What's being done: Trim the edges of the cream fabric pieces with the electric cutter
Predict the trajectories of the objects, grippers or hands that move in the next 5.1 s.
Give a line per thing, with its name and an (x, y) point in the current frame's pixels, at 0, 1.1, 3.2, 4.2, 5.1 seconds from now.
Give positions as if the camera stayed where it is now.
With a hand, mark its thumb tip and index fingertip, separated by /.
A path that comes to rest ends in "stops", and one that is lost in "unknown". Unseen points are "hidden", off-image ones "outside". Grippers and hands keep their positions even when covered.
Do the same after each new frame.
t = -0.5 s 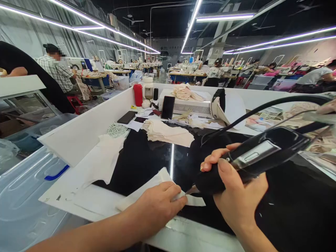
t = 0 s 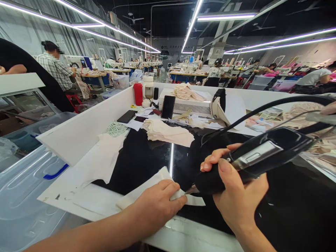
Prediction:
black electric cutter: (251, 160) (250, 145) (284, 149) stops
cream fabric piece: (155, 184) (162, 192) (159, 212) (160, 212) (163, 215)
teal thread snips: hidden (222, 189) (178, 190) (179, 191) (182, 194)
left hand: (175, 201)/(184, 200) (164, 173)/(161, 172) (183, 193)/(175, 190) (181, 191)/(174, 192) (184, 194)/(177, 194)
right hand: (216, 155)/(229, 150) (221, 145)/(236, 137) (182, 195)/(173, 197) (183, 198)/(172, 198) (187, 201)/(175, 203)

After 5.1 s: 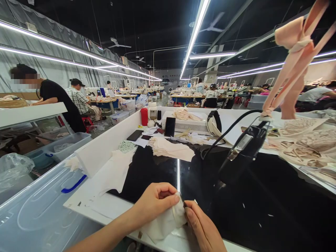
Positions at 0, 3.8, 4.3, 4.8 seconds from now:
cream fabric piece: (167, 221) (162, 249) (163, 248) outside
teal thread snips: (184, 203) hidden (238, 211) (238, 211)
left hand: (183, 198)/(179, 202) (186, 247)/(182, 245) (175, 207)/(167, 213) (163, 243)/(157, 227)

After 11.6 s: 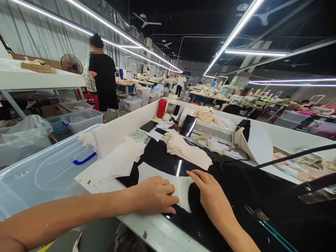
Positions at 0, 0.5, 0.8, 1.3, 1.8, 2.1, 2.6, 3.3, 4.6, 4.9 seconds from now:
black electric cutter: (312, 198) (312, 198) (316, 197) (322, 195) (302, 206) (274, 197) (266, 198) (265, 197) (265, 197) (269, 195)
left hand: (174, 214)/(175, 200) (175, 211)/(179, 202) (176, 212)/(180, 206) (186, 216)/(181, 220) (186, 215)/(186, 222) (186, 216)/(188, 224) (189, 217)/(190, 225) (191, 213)/(193, 216) (184, 212)/(190, 217) (183, 213)/(188, 216)

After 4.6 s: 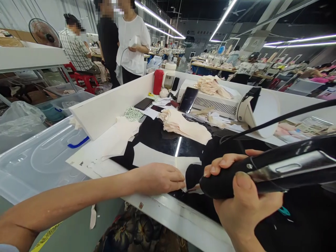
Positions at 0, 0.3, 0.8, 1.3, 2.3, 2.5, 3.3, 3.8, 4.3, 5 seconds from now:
black electric cutter: (273, 169) (278, 166) (272, 164) (271, 165) (266, 163) (267, 164) (254, 169) (281, 149) (276, 149) (278, 150)
cream fabric piece: (160, 159) (162, 159) (160, 159) (160, 158) (160, 158) (159, 158) (164, 162) (161, 166) (151, 161) (148, 159)
left hand: (179, 184)/(185, 187) (178, 185)/(184, 187) (177, 186)/(183, 186) (176, 186)/(185, 185) (177, 185)/(184, 185) (177, 185)/(184, 185) (178, 191)/(183, 190) (173, 202)/(178, 201) (196, 189)/(200, 184) (189, 185)/(194, 176)
right hand: (231, 166)/(247, 153) (233, 164)/(249, 152) (227, 163)/(243, 152) (223, 163)/(240, 155) (218, 161)/(238, 156) (218, 161)/(237, 158) (219, 165)/(237, 157) (239, 146)/(252, 145) (243, 143)/(254, 141) (242, 144)/(254, 142)

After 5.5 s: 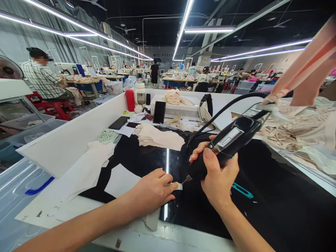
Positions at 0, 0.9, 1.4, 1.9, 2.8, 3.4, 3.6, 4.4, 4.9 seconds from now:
black electric cutter: (223, 147) (221, 146) (222, 151) (229, 156) (213, 150) (222, 150) (223, 150) (226, 154) (226, 157)
left hand: (173, 199)/(176, 187) (173, 199)/(175, 187) (173, 200)/(175, 187) (169, 199)/(171, 193) (170, 197)/(172, 193) (170, 198)/(172, 195) (170, 198)/(172, 194) stops
right hand: (201, 147)/(209, 143) (200, 147)/(208, 145) (200, 151)/(209, 145) (203, 156)/(213, 149) (191, 150)/(202, 142) (197, 149)/(209, 144) (199, 150)/(211, 145) (201, 155)/(212, 147) (199, 157)/(212, 149)

